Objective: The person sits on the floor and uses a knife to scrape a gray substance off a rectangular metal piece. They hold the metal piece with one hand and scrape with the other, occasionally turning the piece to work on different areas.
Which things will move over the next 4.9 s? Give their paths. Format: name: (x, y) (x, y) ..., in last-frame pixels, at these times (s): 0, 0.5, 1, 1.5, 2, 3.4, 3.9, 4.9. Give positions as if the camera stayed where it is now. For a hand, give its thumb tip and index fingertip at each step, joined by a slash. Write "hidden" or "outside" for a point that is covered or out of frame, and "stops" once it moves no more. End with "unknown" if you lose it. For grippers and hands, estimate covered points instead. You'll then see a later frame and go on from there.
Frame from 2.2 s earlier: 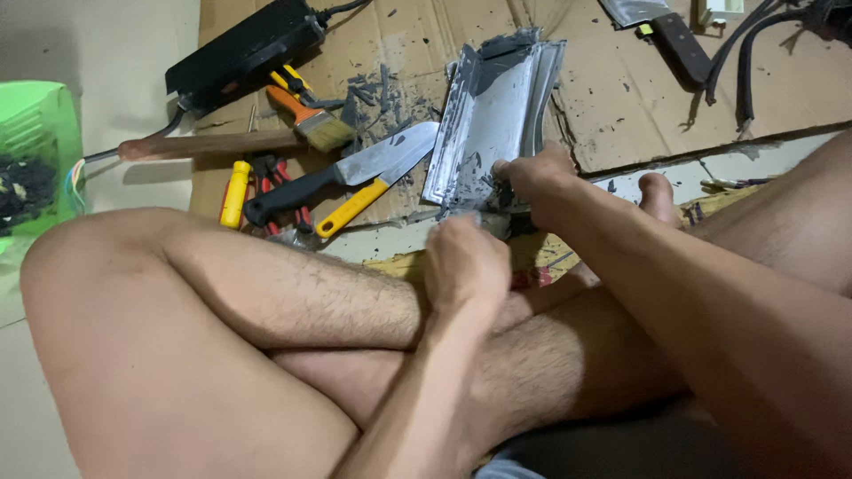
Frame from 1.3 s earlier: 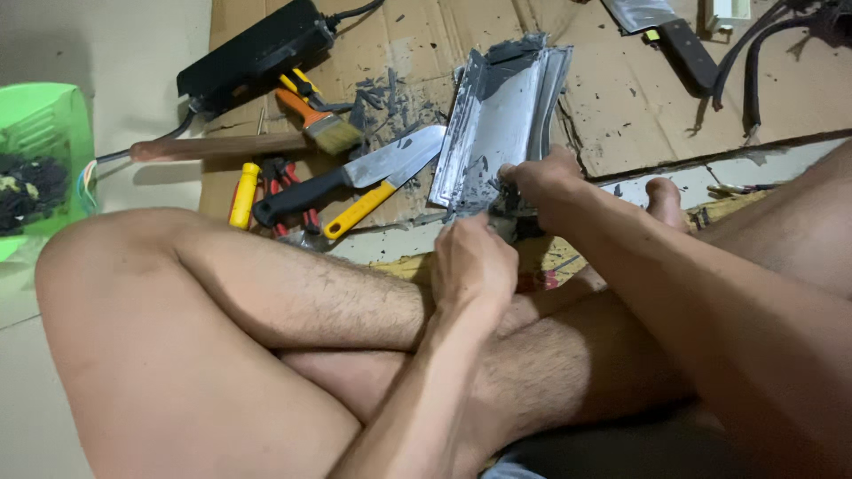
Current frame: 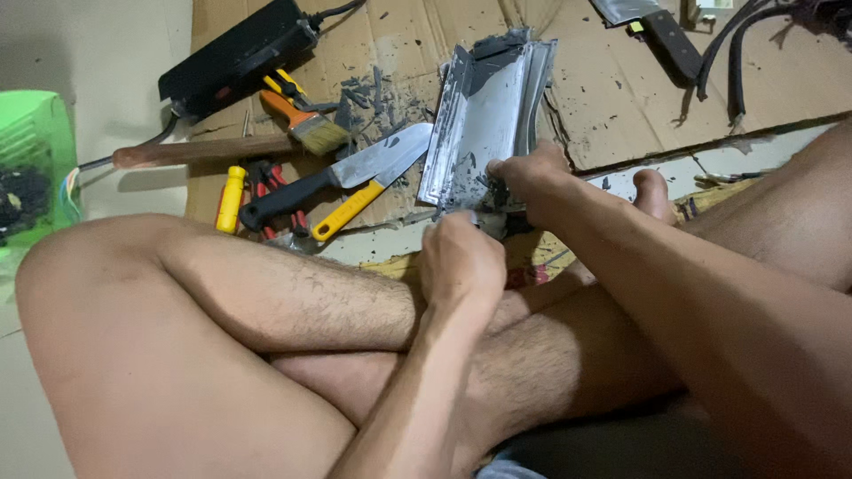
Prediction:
rectangular metal casing with gray residue: (489, 125) (491, 126) (488, 126) (533, 90) (530, 62) (540, 45) (550, 43) (530, 64)
orange-handled paintbrush: (300, 121) (300, 121) (300, 121) (300, 121) (300, 121) (482, 117) (434, 118) (444, 140)
amber-handled screwdriver: (442, 220) (436, 215) (430, 210) (427, 212) (426, 236) stops
left hand: (479, 244)/(483, 235) (459, 232)/(457, 228) (438, 228)/(444, 210) (416, 208)/(419, 201) (367, 171)/(369, 195) (486, 128)/(500, 159) (512, 160)/(517, 171) (452, 190)/(466, 183)
right hand: (477, 167)/(516, 156) (487, 164)/(524, 158) (492, 150)/(520, 155) (543, 121)/(573, 122) (545, 98)/(563, 89) (518, 125)/(546, 71) (535, 126)/(596, 76) (524, 134)/(558, 78)

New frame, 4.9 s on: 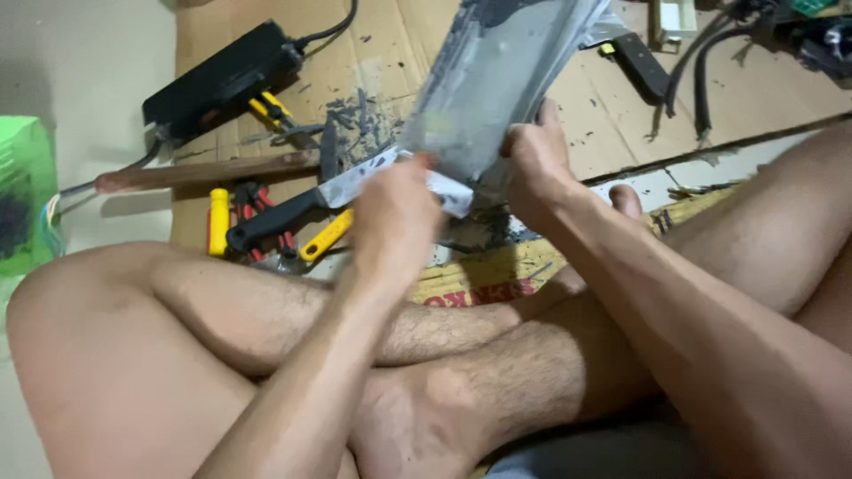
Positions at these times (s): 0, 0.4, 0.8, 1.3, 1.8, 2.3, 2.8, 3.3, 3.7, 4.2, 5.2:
rectangular metal casing with gray residue: (503, 87) (506, 98) (509, 117) (493, 141) stops
orange-handled paintbrush: (423, 162) (355, 145) (290, 189) stops
amber-handled screwdriver: (408, 261) (408, 261) (411, 237) (409, 214) hidden hidden hidden hidden hidden hidden hidden
left hand: (433, 211)/(447, 203) (353, 170)/(367, 161) (432, 240)/(417, 242) (420, 225)/(413, 209) (424, 232)/(434, 224) (428, 236)/(435, 224) (431, 230)/(433, 227) (432, 245)/(434, 242) (433, 245)/(436, 238) (456, 252)/(462, 241) (439, 241)/(442, 237)
right hand: (501, 153)/(531, 98) (505, 156)/(551, 111) (496, 138)/(529, 136) (469, 189)/(513, 162) (469, 181)/(513, 162) (473, 174)/(511, 157) (463, 181)/(501, 165) (471, 184)/(509, 170) (472, 184)/(510, 171) (471, 187)/(501, 165) (476, 177)/(509, 163)

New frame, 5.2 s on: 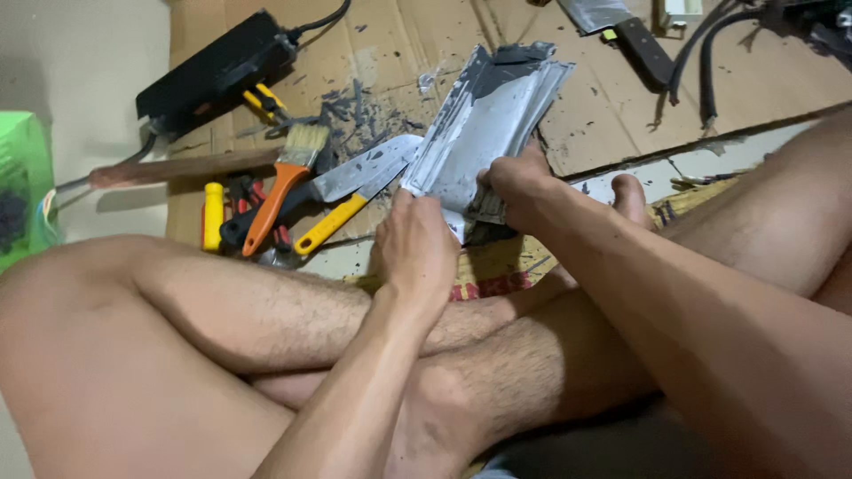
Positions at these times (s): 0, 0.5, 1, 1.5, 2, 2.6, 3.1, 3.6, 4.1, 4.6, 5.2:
left hand: (435, 233)/(439, 229) (447, 235)/(448, 237) (455, 234)/(459, 229) (444, 229)/(445, 224) (457, 243)/(471, 231) (441, 224)/(456, 222) (453, 233)/(463, 235) (444, 229)/(454, 226) (457, 226)/(460, 225) (423, 235)/(423, 235) (442, 241)/(445, 236)

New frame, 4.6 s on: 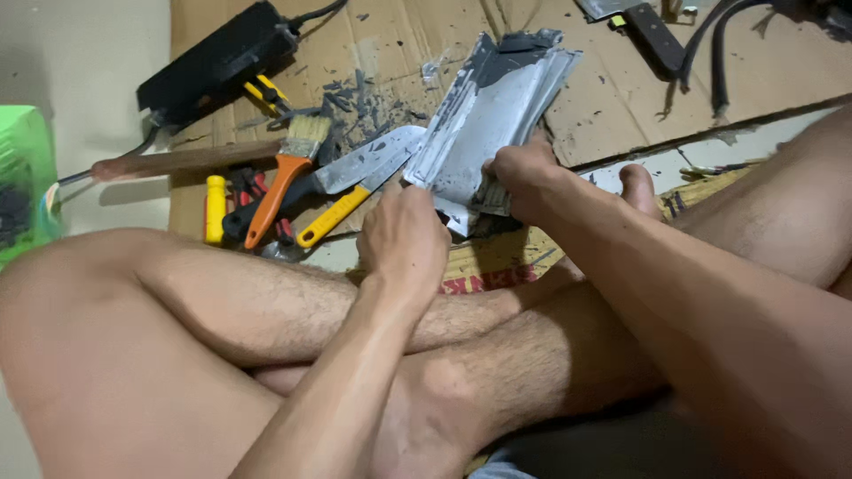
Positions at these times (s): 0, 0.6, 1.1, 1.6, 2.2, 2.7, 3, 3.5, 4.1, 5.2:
rectangular metal casing with gray residue: (490, 122) (491, 124) (495, 122) (491, 123) (491, 124) (495, 126) (503, 125) (506, 131) (502, 132) (505, 124)
amber-handled screwdriver: hidden hidden hidden hidden hidden (424, 216) (421, 218) hidden hidden (440, 199)
left hand: (426, 228)/(426, 228) (445, 233)/(449, 228) (441, 234)/(446, 227) (447, 234)/(449, 237) (427, 220)/(428, 224) (424, 229)/(429, 230) (424, 234)/(419, 207) (444, 230)/(453, 229) (459, 189)/(457, 181) (447, 226)/(442, 188)
right hand: (479, 163)/(511, 154) (478, 162)/(508, 156) (482, 158)/(514, 153) (471, 164)/(508, 155) (472, 162)/(510, 159) (490, 150)/(528, 144) (505, 155)/(536, 131) (511, 155)/(540, 135) (510, 158)/(540, 126) (512, 153)/(542, 127)

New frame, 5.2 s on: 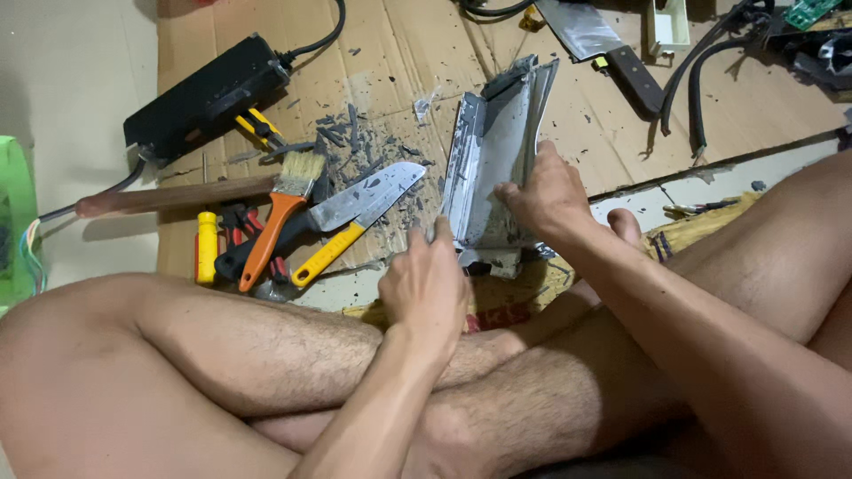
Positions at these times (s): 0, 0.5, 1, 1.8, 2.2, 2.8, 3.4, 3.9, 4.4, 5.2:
amber-handled screwdriver: (434, 239) (438, 238) (444, 218) hidden hidden hidden (441, 203) (438, 207) (443, 192) (437, 199)
left hand: (442, 267)/(435, 227) (444, 254)/(442, 234) (449, 244)/(447, 217) (452, 223)/(454, 203) (457, 228)/(459, 211) (461, 195)/(465, 192) (452, 212)/(454, 204) (442, 220)/(445, 211) (446, 201)/(448, 192) (444, 209)/(447, 198)

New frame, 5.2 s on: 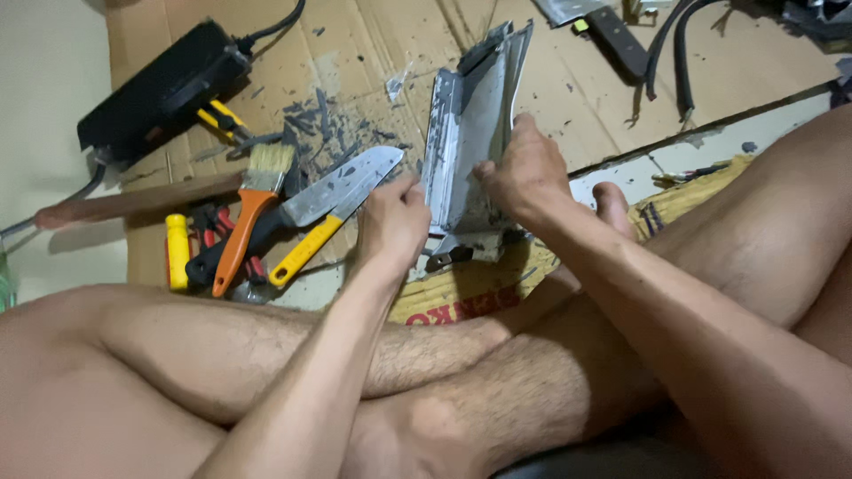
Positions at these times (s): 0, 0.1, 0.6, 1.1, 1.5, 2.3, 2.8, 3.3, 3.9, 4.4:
rectangular metal casing with gray residue: (474, 137) (473, 142) (475, 139) (473, 140) (474, 139) (471, 143) (474, 145) (474, 134) (456, 160) (455, 156)
amber-handled screwdriver: (413, 184) (413, 182) (421, 174) hidden hidden hidden hidden (392, 214) (386, 216) (364, 201)
left hand: (419, 195)/(425, 183) (420, 190)/(425, 179) (434, 183)/(438, 175) (438, 141)/(448, 139) (435, 156)/(445, 159) (442, 136)/(450, 138) (431, 141)/(427, 160) (384, 211)/(398, 208) (387, 220)/(388, 208) (355, 214)/(377, 195)
right hand: (483, 170)/(511, 134) (486, 168)/(514, 134) (482, 169)/(510, 138) (482, 170)/(510, 140) (480, 168)/(507, 140) (482, 160)/(503, 133) (478, 169)/(506, 130) (483, 165)/(501, 138) (479, 193)/(503, 104) (475, 202)/(472, 79)

